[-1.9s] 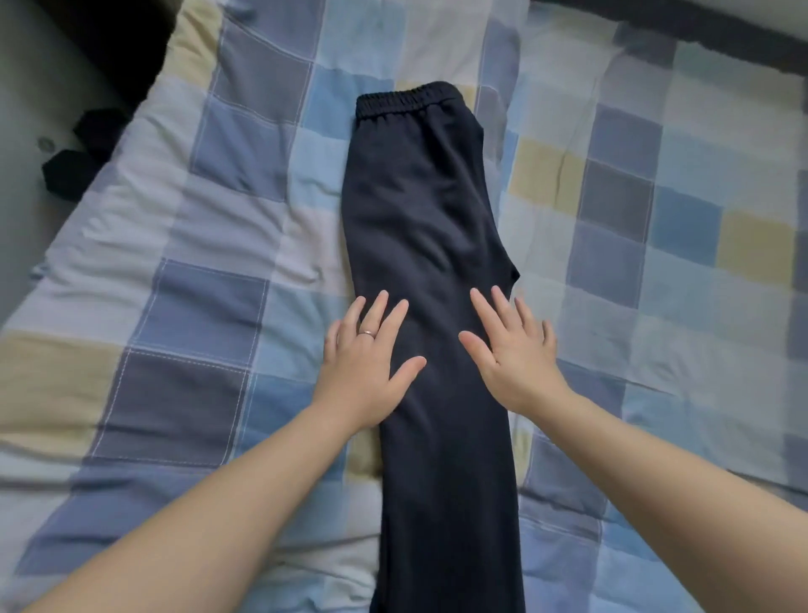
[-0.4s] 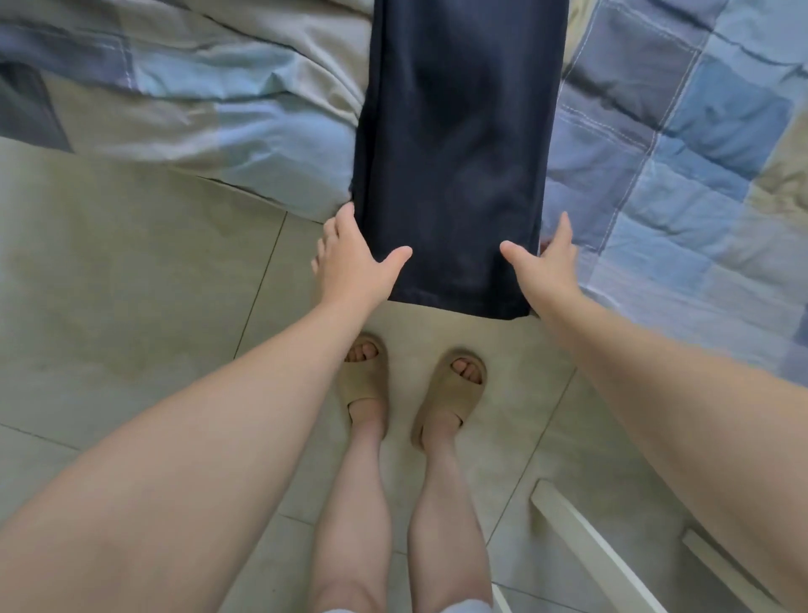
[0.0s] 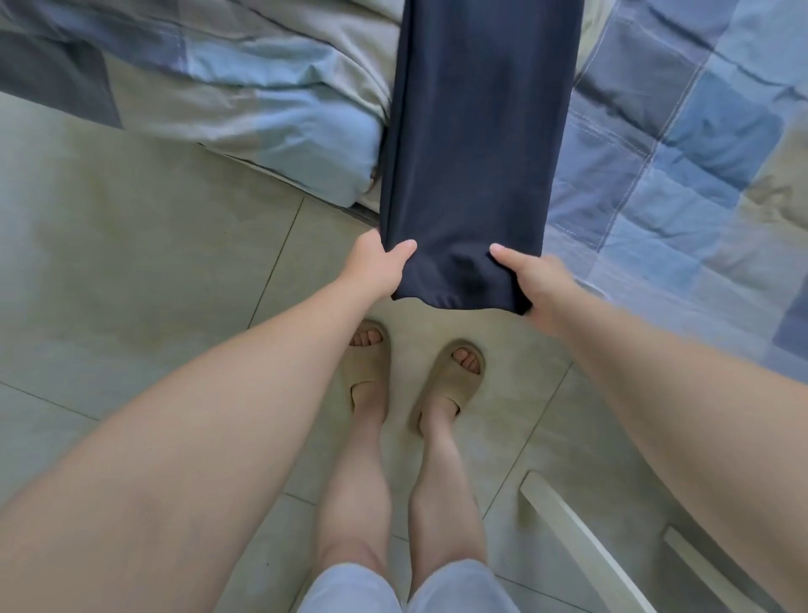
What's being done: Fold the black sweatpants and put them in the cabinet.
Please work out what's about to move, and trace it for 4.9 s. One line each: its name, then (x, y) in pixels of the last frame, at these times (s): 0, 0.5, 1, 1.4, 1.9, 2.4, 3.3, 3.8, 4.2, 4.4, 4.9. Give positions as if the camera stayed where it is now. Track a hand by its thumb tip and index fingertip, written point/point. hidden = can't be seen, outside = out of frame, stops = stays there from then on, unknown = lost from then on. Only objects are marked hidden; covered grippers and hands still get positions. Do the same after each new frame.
black sweatpants: (477, 126) outside (14, 87) outside outside (84, 6) (373, 22) (393, 18) (393, 18) (379, 40) (371, 69)
left hand: (410, 240)/(399, 239) (361, 280)/(346, 277) outside outside outside outside outside outside (241, 106)/(194, 119) (266, 119)/(214, 118) (282, 151)/(258, 169)
right hand: (484, 249)/(493, 256) (593, 303)/(600, 324) outside outside outside (163, 453)/(132, 524) outside outside (411, 188)/(415, 210) (385, 191)/(416, 209) (368, 181)/(382, 204)

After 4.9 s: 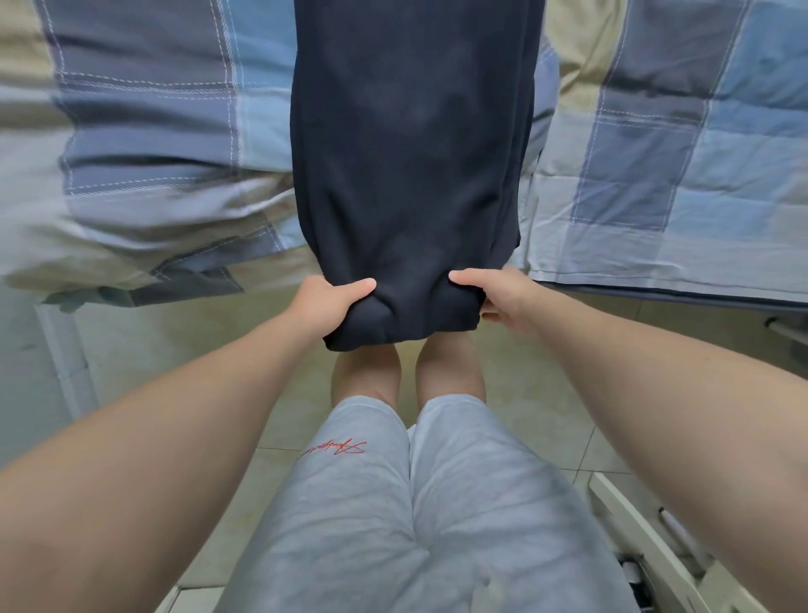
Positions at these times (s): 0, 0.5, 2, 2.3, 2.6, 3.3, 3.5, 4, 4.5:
black sweatpants: (413, 171) (422, 191) (429, 53) (430, 59) (437, 59) (429, 282) (452, 329) (751, 594) outside
left hand: (373, 281)/(352, 289) (386, 339)/(371, 346) (405, 43)/outside (398, 35)/outside (405, 22)/(362, 19) (360, 253)/(341, 284) (395, 312)/(364, 302) outside/(804, 579) outside
right hand: (447, 277)/(457, 276) (494, 355)/(491, 348) (485, 48)/outside (486, 56)/(508, 36) (496, 43)/(505, 38) (532, 261)/(505, 272) (565, 363)/(546, 337) outside outside

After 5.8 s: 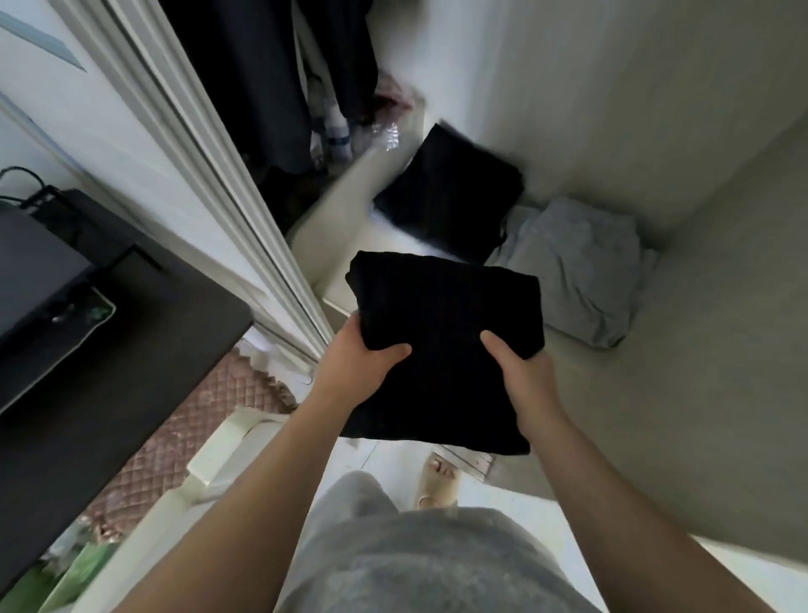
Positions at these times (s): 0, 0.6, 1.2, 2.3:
black sweatpants: (444, 351) (461, 206) (458, 183) (454, 192)
left hand: (409, 344)/(379, 311) (429, 193)/(413, 164) (446, 187)/(446, 152) (440, 216)/(428, 193)
right hand: (482, 332)/(496, 321) (497, 205)/(512, 208) (467, 215)/(501, 171) (450, 227)/(471, 202)

